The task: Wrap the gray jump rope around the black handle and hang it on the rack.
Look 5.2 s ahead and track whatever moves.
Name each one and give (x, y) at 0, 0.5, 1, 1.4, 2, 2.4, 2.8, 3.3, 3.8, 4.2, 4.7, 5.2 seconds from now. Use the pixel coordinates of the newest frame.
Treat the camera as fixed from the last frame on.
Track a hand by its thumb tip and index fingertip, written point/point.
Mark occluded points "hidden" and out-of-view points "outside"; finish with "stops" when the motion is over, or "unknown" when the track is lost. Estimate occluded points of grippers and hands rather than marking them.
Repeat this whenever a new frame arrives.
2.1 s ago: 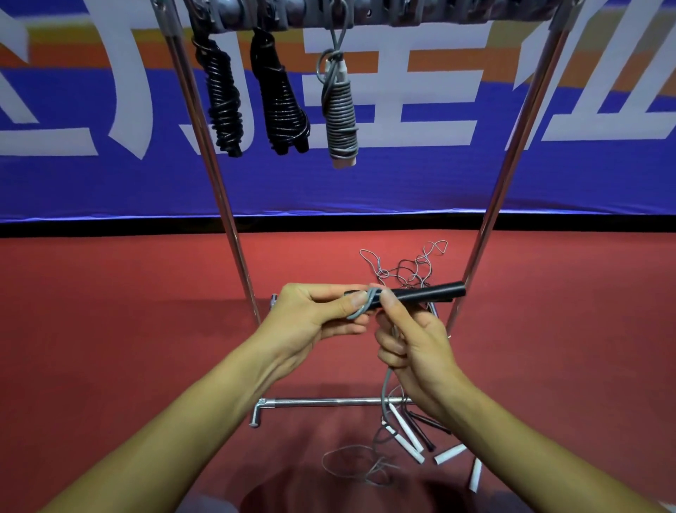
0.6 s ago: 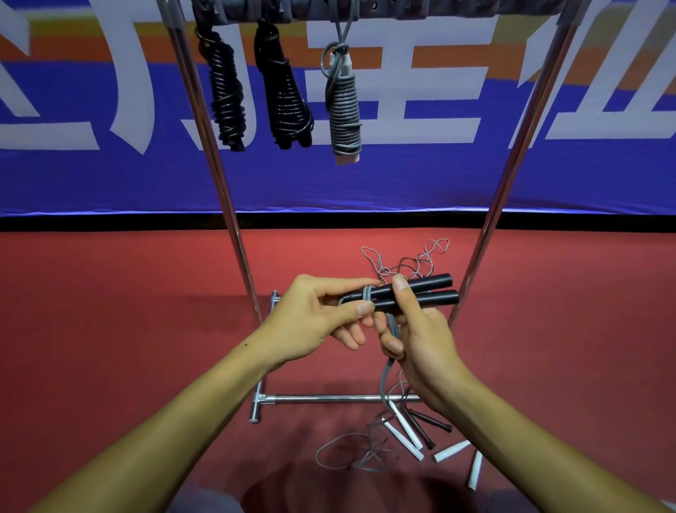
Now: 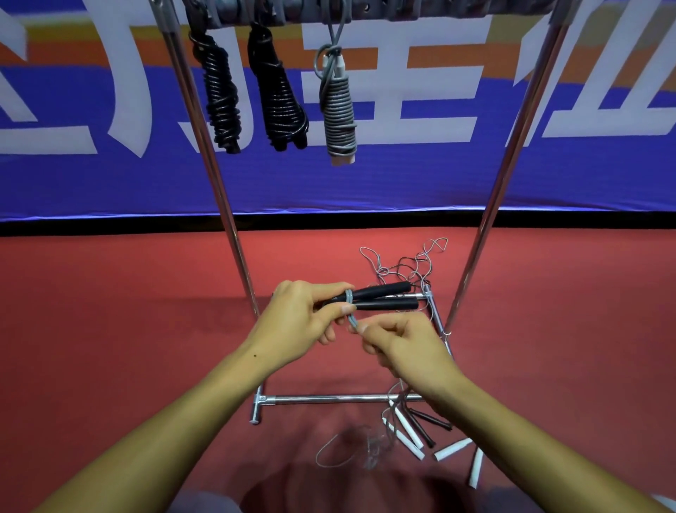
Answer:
gray jump rope with black handles: (368, 298) (366, 324) (395, 371) (400, 362) (402, 305) (396, 292) (396, 291) (366, 272) (357, 305) (366, 338) (389, 378) (398, 359)
left hand: (346, 306)/(358, 289) (350, 329)/(364, 317) (356, 358)/(376, 340) (357, 349)/(347, 333) (354, 303)/(349, 294) (361, 301)/(348, 291) (365, 308)/(373, 278) (341, 286)/(356, 267) (338, 308)/(348, 312) (343, 333)/(354, 332) (348, 363)/(370, 351) (357, 346)/(356, 329)
right hand: (361, 329)/(358, 339) (370, 333)/(372, 330) (384, 350)/(386, 345) (380, 334)/(382, 330) (377, 316)/(365, 309) (375, 299)/(376, 333) (377, 301)/(382, 339) (370, 320)/(378, 318) (372, 326)/(382, 327) (373, 328)/(371, 325) (379, 349)/(379, 347) (384, 332)/(386, 331)

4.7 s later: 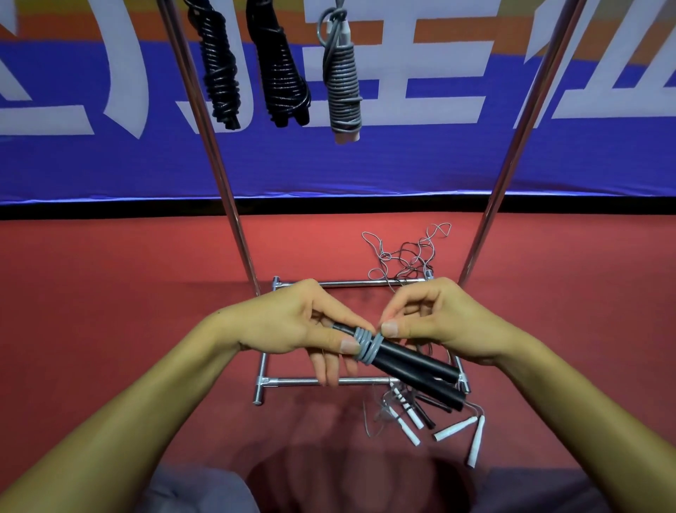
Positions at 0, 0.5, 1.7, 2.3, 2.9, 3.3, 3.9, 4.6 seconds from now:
gray jump rope with black handles: (394, 359) (403, 340) (400, 270) (389, 264) (363, 281) (364, 306) (382, 362) (400, 305)
left hand: (352, 344)/(375, 332) (361, 327)/(360, 310) (363, 284)/(358, 267) (358, 283)/(367, 251) (348, 289)/(358, 263) (346, 310)/(351, 301) (347, 348)/(370, 330) (351, 303)/(373, 278)
right hand: (384, 330)/(384, 328) (390, 313)/(391, 312) (389, 271)/(383, 303) (386, 280)/(377, 300) (385, 309)/(390, 297) (376, 317)/(379, 309) (376, 350)/(387, 338) (384, 293)/(393, 300)

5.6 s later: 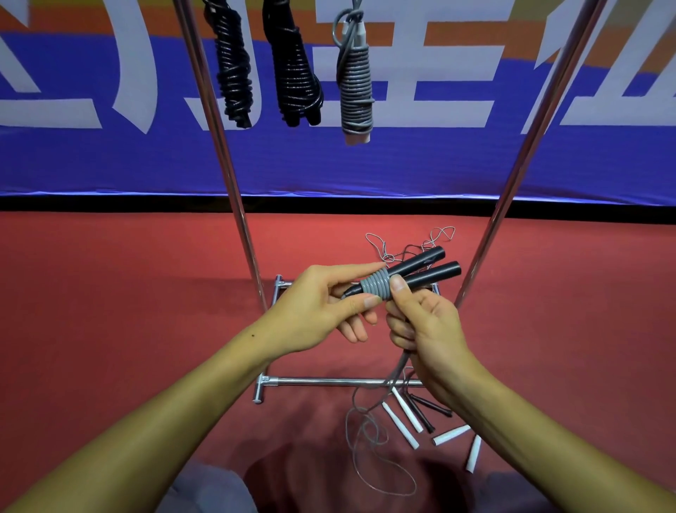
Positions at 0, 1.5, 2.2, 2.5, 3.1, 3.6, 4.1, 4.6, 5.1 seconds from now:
gray jump rope with black handles: (399, 278) (374, 349) (402, 347) (400, 336) (398, 275) (403, 274) (372, 267) (368, 289) (372, 345)
left hand: (369, 297)/(381, 264) (349, 341)/(370, 329) (355, 335)/(380, 320) (353, 323)/(369, 316) (358, 281)/(366, 271) (373, 301)/(382, 256) (351, 281)/(367, 244) (353, 296)/(373, 267) (346, 342)/(371, 320)
right hand: (394, 277)/(412, 312) (376, 349)/(384, 340) (390, 319)/(398, 321) (395, 306)/(393, 318) (392, 274)/(398, 313) (398, 271)/(428, 306) (387, 304)/(391, 297) (398, 312)/(405, 300) (380, 354)/(390, 340)

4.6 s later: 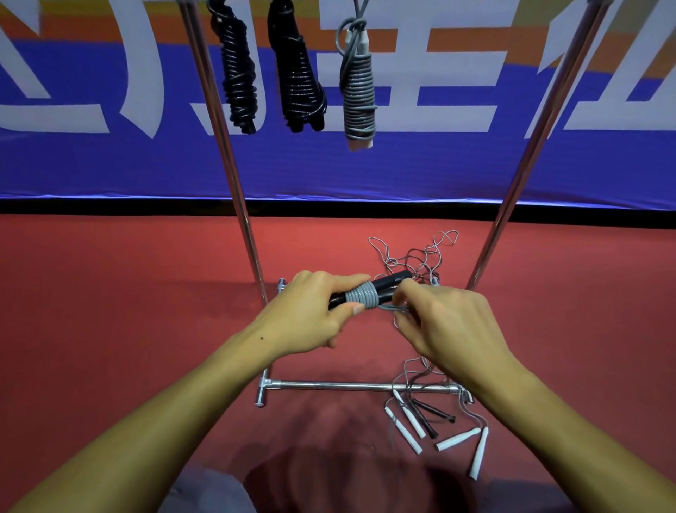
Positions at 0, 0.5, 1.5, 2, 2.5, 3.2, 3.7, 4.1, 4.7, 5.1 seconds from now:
gray jump rope with black handles: (370, 293) (373, 349) (391, 390) (401, 352) (409, 348) (409, 323) (391, 279) (394, 277) (381, 283) (376, 293)
left hand: (355, 300)/(375, 272) (348, 346)/(373, 325) (353, 376)/(376, 370) (353, 348)/(382, 324) (361, 343)/(388, 317) (363, 328)/(386, 297) (362, 295)/(374, 269) (371, 301)/(382, 250) (358, 303)/(381, 261) (356, 307)/(378, 269)
right hand: (400, 317)/(407, 304) (381, 359)/(392, 345) (409, 396)/(403, 374) (396, 323)/(403, 326) (408, 315)/(415, 327) (399, 313)/(416, 310) (397, 279)/(402, 310) (399, 273)/(423, 309) (403, 302)/(406, 306) (395, 316)/(402, 316)

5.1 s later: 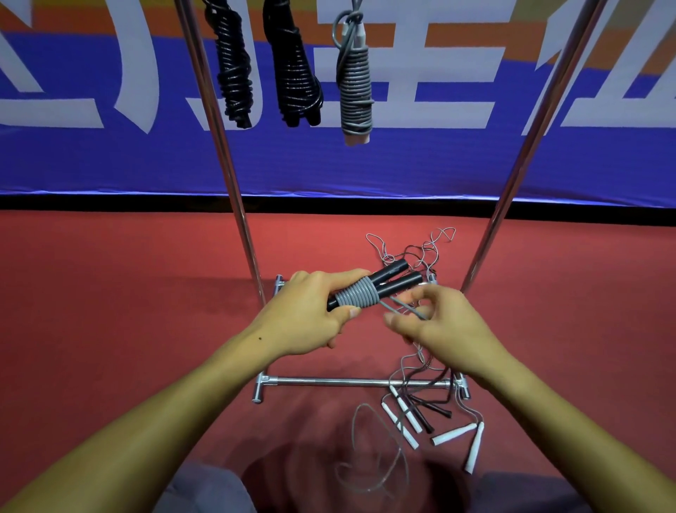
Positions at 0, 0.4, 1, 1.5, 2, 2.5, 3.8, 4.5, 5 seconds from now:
gray jump rope with black handles: (373, 289) (366, 301) (372, 354) (387, 360) (403, 368) (392, 277) (358, 277) (357, 315) (365, 350)
left hand: (353, 303)/(375, 265) (345, 313)/(369, 274) (343, 354)/(379, 333) (359, 361)/(387, 331) (360, 360)/(390, 340) (353, 301)/(371, 274) (341, 295)/(358, 249) (337, 325)/(370, 292) (341, 354)/(364, 345)
right hand: (391, 312)/(399, 311) (384, 316)/(384, 312) (381, 367)/(396, 350) (390, 361)/(402, 342) (406, 338)/(404, 332) (409, 295)/(401, 296) (389, 307)/(394, 308) (381, 325)/(394, 318) (373, 358)/(381, 344)

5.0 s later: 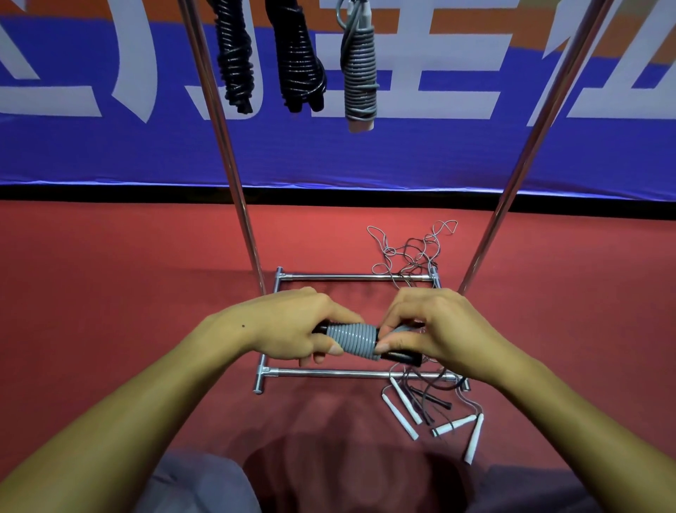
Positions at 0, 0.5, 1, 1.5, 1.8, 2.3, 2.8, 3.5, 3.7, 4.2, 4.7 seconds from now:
gray jump rope with black handles: (368, 341) (392, 375) (391, 349) (389, 285) (385, 272) (388, 278) (375, 279) (369, 287) (365, 301) (362, 316) (358, 347)
left hand: (343, 344)/(366, 336) (351, 365)/(390, 356) (349, 350)/(389, 324) (353, 305)/(379, 265) (361, 293)/(383, 254) (371, 302)/(398, 242) (353, 294)/(386, 241) (349, 301)/(379, 251) (345, 310)/(378, 269) (339, 328)/(371, 299) (330, 354)/(366, 332)
right hand: (376, 349)/(384, 335) (414, 365)/(410, 358) (405, 321)/(404, 318) (413, 294)/(402, 280) (401, 274)/(402, 284) (406, 268)/(402, 297) (387, 297)/(392, 289) (399, 296)/(391, 316) (399, 319)/(407, 307) (385, 331)/(391, 321) (392, 355)/(399, 349)

